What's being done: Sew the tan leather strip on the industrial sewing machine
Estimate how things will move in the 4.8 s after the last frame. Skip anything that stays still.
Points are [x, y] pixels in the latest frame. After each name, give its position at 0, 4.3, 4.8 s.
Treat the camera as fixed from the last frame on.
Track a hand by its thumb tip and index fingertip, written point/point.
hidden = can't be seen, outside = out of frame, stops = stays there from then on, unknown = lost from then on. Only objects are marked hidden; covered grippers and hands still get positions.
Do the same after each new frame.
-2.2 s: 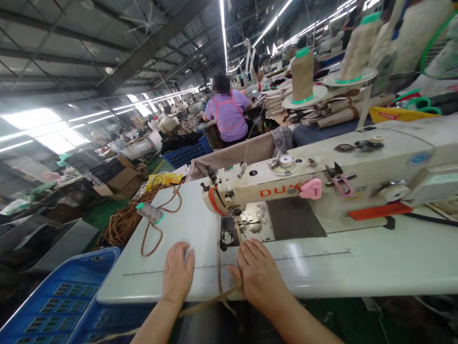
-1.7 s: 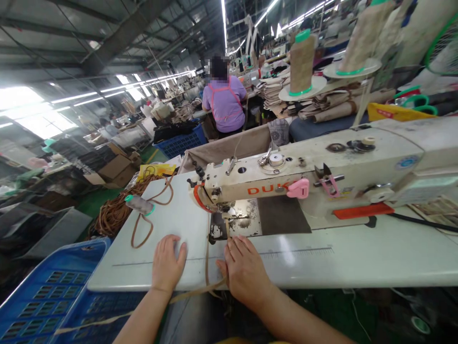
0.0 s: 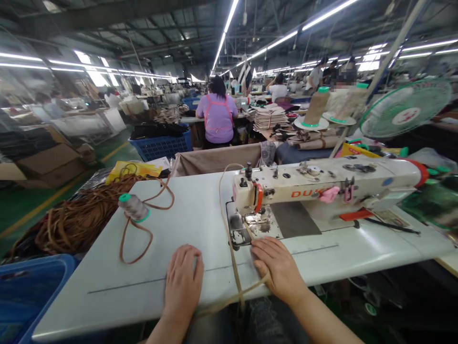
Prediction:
long tan leather strip: [250, 288] [253, 302] [255, 297]

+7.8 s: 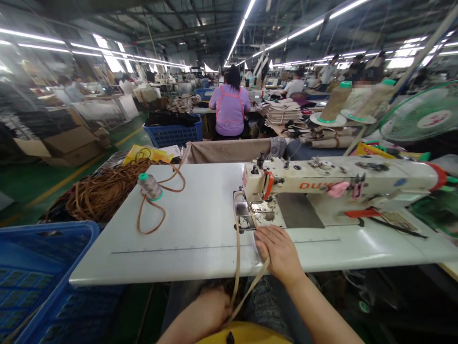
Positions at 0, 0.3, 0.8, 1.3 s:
left hand: [239, 308]/[239, 310] [243, 305]/[247, 304] [242, 310]/[246, 311] [239, 301]/[244, 306]

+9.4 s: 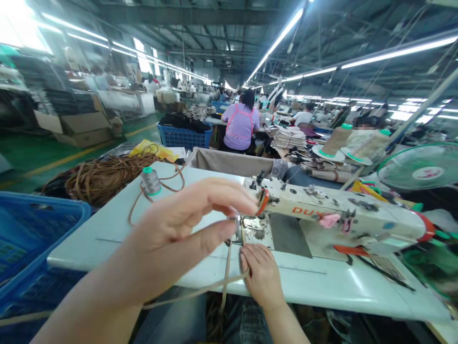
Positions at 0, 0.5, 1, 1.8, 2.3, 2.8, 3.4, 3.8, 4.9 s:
long tan leather strip: [230, 280] [228, 279] [219, 282] [201, 286] [200, 287] [220, 251] [211, 235] [212, 240] [209, 231]
left hand: [228, 215]/[237, 210] [235, 228]/[230, 221] [198, 207]/[200, 204] [171, 197]/[170, 203] unknown
right hand: [245, 256]/[238, 249] [250, 259]/[239, 249] [249, 256]/[241, 249] [246, 251]/[239, 243] [232, 257]/[223, 263] [267, 315]/[267, 331] [245, 290]/[241, 290] [233, 338]/[229, 302] [231, 249]/[224, 252]

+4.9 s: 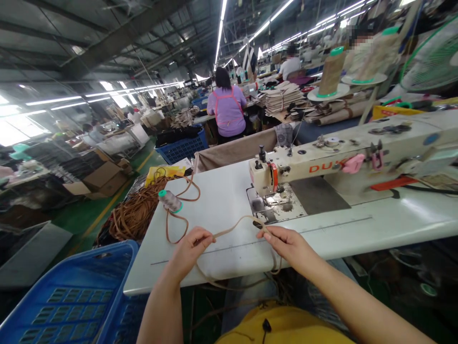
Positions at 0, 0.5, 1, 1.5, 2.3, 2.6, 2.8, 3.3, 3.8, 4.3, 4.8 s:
long tan leather strip: [236, 225] [250, 230] [255, 249] [249, 257] [246, 244] [248, 243] [248, 251] [255, 248] [258, 249] [275, 272] [275, 268]
left hand: [213, 237]/[214, 242] [221, 234]/[223, 239] [227, 230]/[230, 235] [228, 226]/[230, 232] [233, 228]/[234, 234] [233, 231]/[231, 232] [244, 245]/[242, 252] [252, 243]/[252, 243] [254, 234]/[251, 238] [270, 260]/[271, 265] [279, 275]/[276, 281]
right hand: [262, 234]/[258, 238] [273, 246]/[276, 260] [285, 259]/[302, 283] [275, 256]/[276, 266] [255, 257]/[249, 255] [255, 247]/[251, 251] [253, 245]/[250, 249] [259, 238]/[257, 242] [263, 235]/[264, 242] [265, 252]/[260, 258] [265, 246]/[256, 248]

